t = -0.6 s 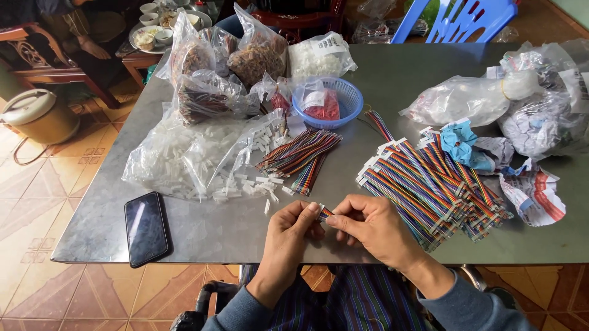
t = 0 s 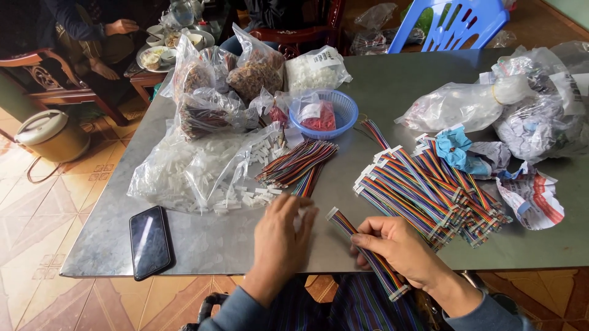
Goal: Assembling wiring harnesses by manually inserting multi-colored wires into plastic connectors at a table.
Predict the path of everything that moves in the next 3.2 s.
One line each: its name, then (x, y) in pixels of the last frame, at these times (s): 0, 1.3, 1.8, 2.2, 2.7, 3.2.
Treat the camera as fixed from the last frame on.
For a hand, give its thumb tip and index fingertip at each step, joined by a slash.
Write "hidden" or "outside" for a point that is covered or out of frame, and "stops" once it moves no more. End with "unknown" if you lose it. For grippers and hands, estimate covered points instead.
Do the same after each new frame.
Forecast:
rainbow ribbon cable without connectors: hidden (316, 186) (336, 201) (313, 192) (322, 200) (334, 204)
left hand: (314, 209)/(311, 207) (316, 220)/(307, 209) (345, 252)/(319, 236) (314, 226)/(315, 236) (314, 227)/(315, 238) (322, 239)/(321, 245)
right hand: (353, 239)/(354, 247) (386, 187)/(393, 190) (320, 211)/(338, 221) (326, 203)/(320, 219) (321, 224)/(323, 230) (316, 229)/(317, 227)

